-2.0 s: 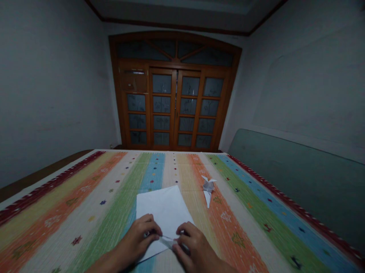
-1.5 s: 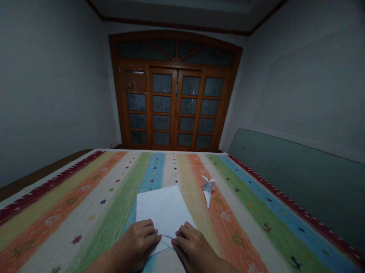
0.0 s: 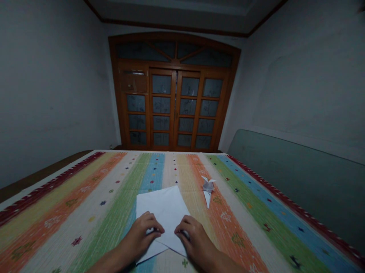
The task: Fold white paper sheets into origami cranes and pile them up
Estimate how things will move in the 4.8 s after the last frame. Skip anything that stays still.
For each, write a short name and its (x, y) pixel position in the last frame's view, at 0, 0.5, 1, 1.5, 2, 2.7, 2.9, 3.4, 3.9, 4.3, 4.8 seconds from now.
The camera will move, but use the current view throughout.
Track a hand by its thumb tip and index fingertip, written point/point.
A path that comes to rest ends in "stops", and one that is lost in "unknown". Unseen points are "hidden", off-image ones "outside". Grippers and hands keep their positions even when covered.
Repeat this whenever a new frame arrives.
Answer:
left hand: (159, 233)/(164, 236) (156, 245)/(164, 242) (157, 237)/(165, 239) (158, 234)/(167, 227) (159, 237)/(162, 234) (157, 241)/(163, 243) (158, 246)/(163, 248) (160, 242)/(166, 246) (159, 247)/(170, 239) (160, 246)/(169, 248) (161, 250)/(173, 249)
right hand: (180, 234)/(174, 235) (178, 264)/(177, 244) (184, 248)/(179, 245) (185, 237)/(176, 228) (181, 242)/(173, 230) (176, 251)/(170, 241) (173, 261)/(173, 249) (177, 248)/(172, 248) (176, 238)/(172, 241) (178, 238)/(171, 242) (176, 251)/(170, 245)

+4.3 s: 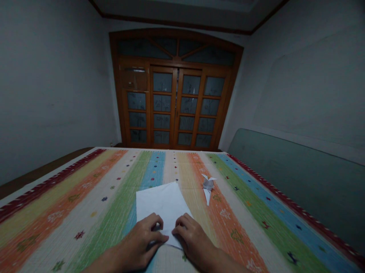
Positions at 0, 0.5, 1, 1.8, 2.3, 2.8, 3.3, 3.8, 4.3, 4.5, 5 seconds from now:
white origami crane: (171, 239) (171, 236) (173, 237) (173, 234) (172, 232) (171, 229) (172, 224) (171, 217) (171, 211) (170, 210) (167, 209)
left hand: (161, 241)/(170, 242) (162, 245)/(174, 243) (164, 249)/(174, 252) (164, 239)/(173, 231) (168, 227)/(169, 230) (169, 223)/(171, 222) (173, 222)/(167, 212) (173, 216)/(170, 219) (172, 217)/(168, 216) (171, 217)/(165, 207) (168, 218)/(164, 206)
right hand: (178, 234)/(172, 237) (177, 246)/(171, 240) (183, 232)/(173, 232) (182, 238)/(172, 229) (176, 229)/(173, 230) (173, 222)/(174, 224) (171, 223)/(175, 207) (172, 219)/(171, 223) (174, 220)/(175, 226) (173, 219)/(175, 217) (165, 221)/(166, 206)

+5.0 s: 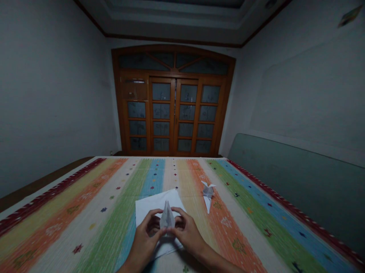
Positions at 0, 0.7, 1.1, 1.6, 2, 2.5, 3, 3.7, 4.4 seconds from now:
white origami crane: (167, 218) (168, 228) (169, 228) (170, 229) (171, 230) (171, 230) (172, 229) (168, 229) (170, 227)
left hand: (168, 228)/(164, 215) (162, 226)/(162, 213) (165, 228)/(161, 211) (165, 227)/(163, 227) (166, 228)/(165, 227) (165, 230)/(161, 234) (165, 230)/(167, 228) (161, 233)/(157, 236) (165, 225)/(164, 226)
right hand: (165, 232)/(166, 216) (167, 235)/(164, 227) (171, 234)/(163, 221) (174, 228)/(169, 218) (174, 226)/(169, 217) (176, 232)/(168, 223) (176, 229)/(169, 221) (174, 230)/(168, 222) (170, 231)/(168, 219)

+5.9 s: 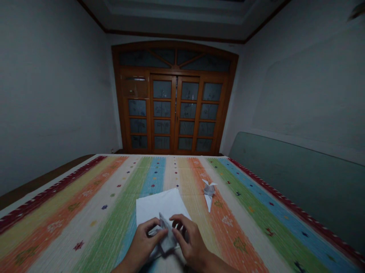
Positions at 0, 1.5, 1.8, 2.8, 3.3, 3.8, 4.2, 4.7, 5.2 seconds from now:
white origami crane: (167, 234) (170, 242) (168, 241) (168, 241) (166, 229) (165, 225) (164, 224) (166, 225) (164, 227)
left hand: (168, 231)/(167, 235) (169, 241)/(171, 224) (170, 238)/(171, 229) (169, 236)/(170, 230) (172, 235)/(164, 210) (170, 229)/(163, 217) (168, 229)/(164, 219) (167, 232)/(166, 223) (167, 235)/(166, 226)
right hand: (171, 231)/(167, 226) (177, 228)/(170, 230) (175, 230)/(171, 232) (169, 225)/(169, 229) (174, 228)/(167, 217) (176, 224)/(166, 223) (174, 232)/(164, 229) (174, 231)/(168, 225) (171, 235)/(167, 228)

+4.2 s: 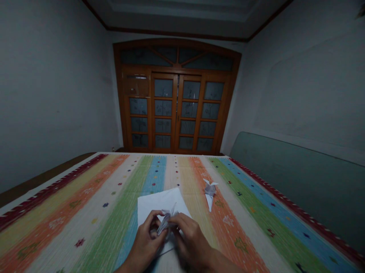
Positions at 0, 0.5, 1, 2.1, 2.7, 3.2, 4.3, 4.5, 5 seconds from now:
white origami crane: (165, 223) (167, 224) (165, 226) (172, 238) (171, 242) (170, 242) (173, 233) (178, 225) (203, 198)
left hand: (169, 228)/(165, 217) (168, 231)/(167, 222) (168, 234)/(167, 225) (167, 240)/(166, 242) (165, 237)/(167, 244) (160, 241)/(165, 245) (165, 237)/(169, 231) (166, 235)/(168, 216) (169, 232)/(171, 237)
right hand: (176, 231)/(165, 228) (175, 230)/(169, 224) (172, 234)/(168, 227) (176, 241)/(173, 223) (176, 239)/(173, 222) (175, 241)/(171, 224) (182, 233)/(176, 228) (186, 225)/(182, 222) (206, 200)/(203, 198)

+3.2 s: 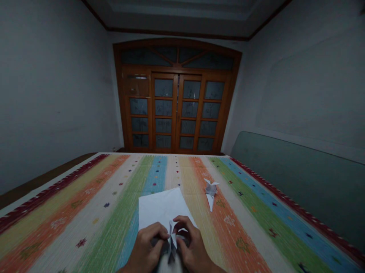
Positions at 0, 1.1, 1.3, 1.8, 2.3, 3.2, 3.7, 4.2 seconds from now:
white origami crane: (172, 242) (175, 233) (179, 225) (203, 198) (217, 195) (220, 197) stops
stack of white paper sheets: (163, 211) (163, 211) (163, 211) (163, 211) (163, 211) (169, 223) (172, 225) (174, 232)
left hand: (161, 241)/(166, 245) (166, 237)/(171, 231) (167, 235)/(169, 216) (170, 232)/(172, 237) (170, 241)/(174, 243) (173, 257)/(180, 234) (169, 241)/(174, 220) (163, 230)/(167, 208)
right hand: (176, 240)/(173, 224) (183, 233)/(177, 227) (187, 225)/(184, 222) (207, 199)/(204, 198) (222, 199)/(218, 191) (202, 212)/(193, 203) (176, 241)/(170, 218) (181, 227)/(179, 207)

